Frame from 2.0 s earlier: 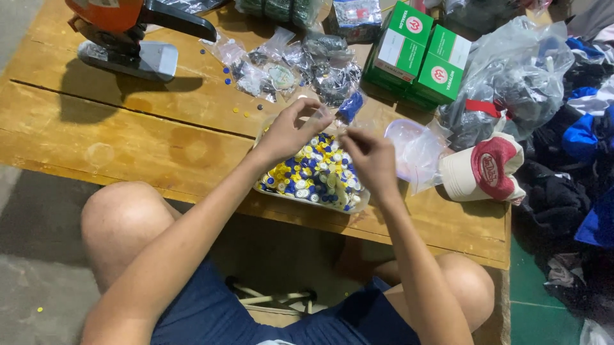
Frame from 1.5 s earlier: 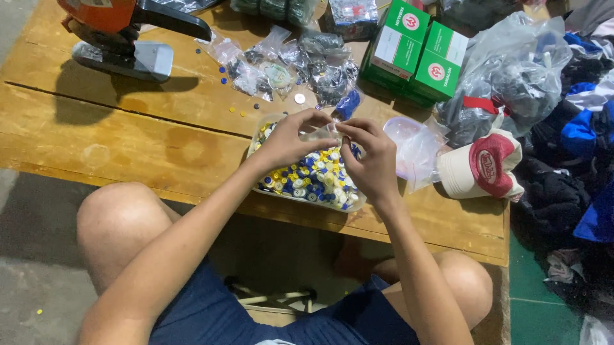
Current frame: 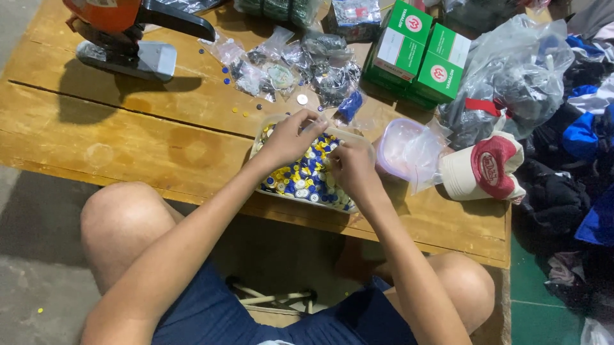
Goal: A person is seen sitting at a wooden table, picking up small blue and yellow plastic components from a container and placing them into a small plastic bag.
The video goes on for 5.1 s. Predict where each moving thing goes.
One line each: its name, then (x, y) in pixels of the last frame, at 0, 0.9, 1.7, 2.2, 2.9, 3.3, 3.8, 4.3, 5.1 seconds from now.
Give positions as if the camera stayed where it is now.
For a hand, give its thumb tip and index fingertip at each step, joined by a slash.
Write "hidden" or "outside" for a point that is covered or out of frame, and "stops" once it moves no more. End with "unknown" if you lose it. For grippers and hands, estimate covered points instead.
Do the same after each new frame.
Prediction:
small clear plastic bag of pale buttons: (315, 127) (323, 140) (330, 135) (330, 135) (302, 124) (303, 127) (306, 126) (312, 129) (324, 140)
left hand: (326, 122)/(321, 119) (335, 157)/(329, 134) (339, 149)/(337, 128) (342, 148)/(339, 127) (299, 93)/(306, 104) (322, 113)/(311, 105) (321, 113)/(307, 103) (325, 139)/(322, 115) (330, 155)/(335, 127)
right hand: (332, 160)/(329, 156) (339, 145)/(334, 140) (347, 134)/(350, 120) (342, 131)/(353, 120) (352, 155)/(350, 144) (341, 159)/(339, 152) (336, 163)/(330, 154) (336, 159)/(330, 150) (334, 143)/(335, 133)

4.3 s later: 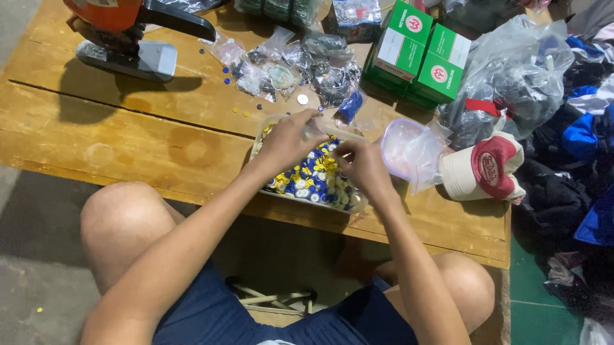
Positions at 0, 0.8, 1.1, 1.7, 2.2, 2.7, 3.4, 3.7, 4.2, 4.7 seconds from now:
small clear plastic bag of pale buttons: (313, 129) (325, 140) (316, 135) (324, 128) (322, 135) (307, 126) (315, 130) (324, 130) stops
left hand: (325, 139)/(323, 116) (331, 156)/(336, 128) (330, 124)/(322, 114) (330, 110)/(329, 118) (329, 107)/(341, 125) (324, 118)/(323, 116) (327, 139)/(328, 126) (334, 137)/(332, 123) (338, 134)/(333, 118) (346, 140)/(344, 128)
right hand: (336, 160)/(331, 150) (334, 143)/(335, 134) (346, 146)/(341, 137) (344, 139)/(341, 135) (357, 125)/(350, 116) (341, 161)/(336, 153) (331, 142)/(330, 134) (341, 138)/(342, 127) (346, 133)/(349, 124) (344, 132)/(339, 124)

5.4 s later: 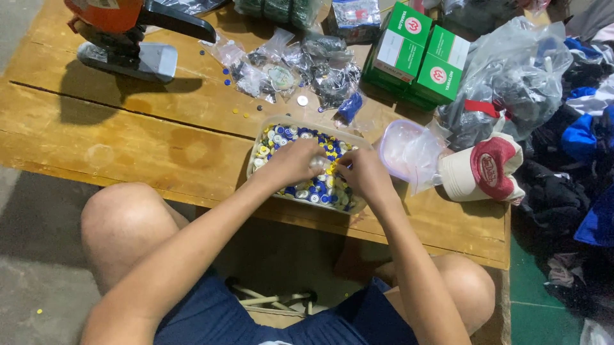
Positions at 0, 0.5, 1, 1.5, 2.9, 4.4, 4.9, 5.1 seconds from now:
small clear plastic bag of pale buttons: (318, 164) (318, 161) (320, 157) (319, 145) (321, 143) (310, 144) stops
left hand: (323, 172)/(326, 160) (316, 168)/(325, 153) (320, 168)/(325, 153) (328, 158)/(327, 151) (334, 160)/(330, 141) (309, 153)/(313, 139) (312, 145)/(313, 141) (315, 151)/(317, 143)
right hand: (340, 169)/(337, 166) (334, 164)/(334, 158) (331, 165)/(330, 154) (326, 161)/(329, 147) (331, 142)/(335, 128) (342, 158)/(342, 149) (337, 159)/(339, 152) (337, 155)/(336, 147)

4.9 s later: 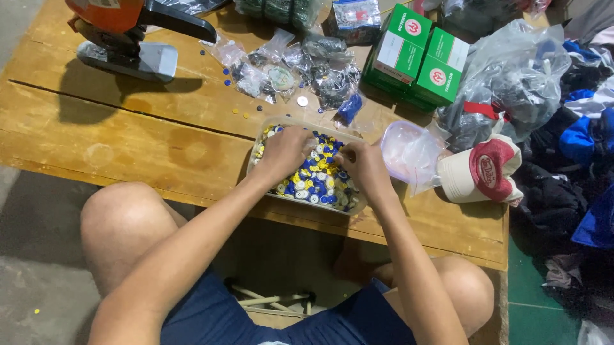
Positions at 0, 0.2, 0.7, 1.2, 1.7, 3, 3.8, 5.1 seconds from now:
small clear plastic bag of pale buttons: (310, 147) (311, 147) (315, 143) (314, 137) (321, 137) (317, 148) (311, 140) (317, 147)
left hand: (312, 146)/(313, 142) (315, 152)/(317, 143) (319, 154)/(318, 142) (322, 143)/(323, 135) (332, 140)/(338, 131) (328, 164)/(331, 150) (324, 148)/(325, 135) (329, 163)/(334, 151)
right hand: (336, 160)/(339, 153) (337, 156)/(336, 148) (330, 154)/(329, 143) (331, 147)/(331, 137) (336, 141)/(334, 136) (328, 149)/(324, 139) (344, 167)/(340, 163) (317, 155)/(317, 142)

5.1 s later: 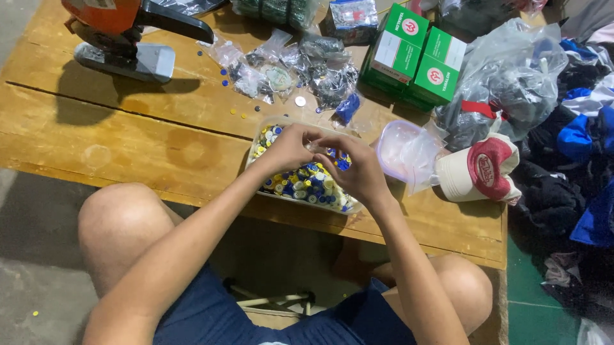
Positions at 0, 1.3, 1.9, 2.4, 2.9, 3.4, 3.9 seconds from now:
small clear plastic bag of pale buttons: (315, 147) (306, 165) (307, 179) (308, 163) (310, 163) (310, 163) (313, 143)
left hand: (327, 163)/(331, 151) (304, 177)/(312, 161) (308, 188)/(313, 173) (306, 169)/(312, 156) (306, 171)/(312, 159) (309, 169)/(314, 156) (330, 156)/(323, 147)
right hand: (315, 155)/(315, 142) (332, 165)/(329, 160) (327, 184)/(319, 182) (320, 181)/(316, 166) (321, 178)/(318, 161) (321, 170)/(317, 162) (330, 150)/(325, 139)

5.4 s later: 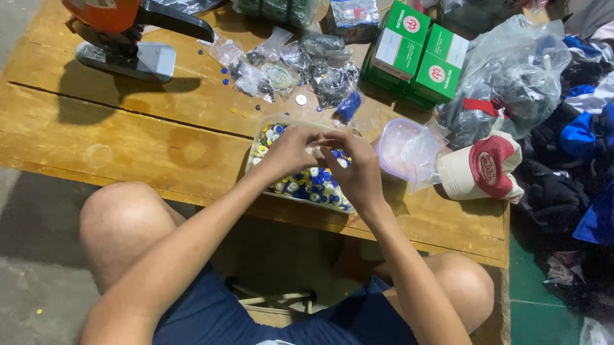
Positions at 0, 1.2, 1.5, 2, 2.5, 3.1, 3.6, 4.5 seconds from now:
small clear plastic bag of pale buttons: (316, 150) (303, 111) (303, 120) (320, 122) (320, 129) (324, 134) (326, 132) (331, 131)
left hand: (328, 162)/(324, 152) (323, 112)/(315, 99) (311, 96)/(321, 106) (325, 115)/(324, 110) (333, 125)/(332, 114) (339, 148)/(336, 120) (340, 147)/(340, 122) (335, 143)/(338, 123)
right hand: (321, 149)/(321, 135) (329, 166)/(328, 158) (317, 174)/(310, 169) (340, 142)/(339, 133) (341, 138)/(342, 127) (344, 133)/(339, 124) (339, 133)/(343, 119) (341, 140)/(342, 118)

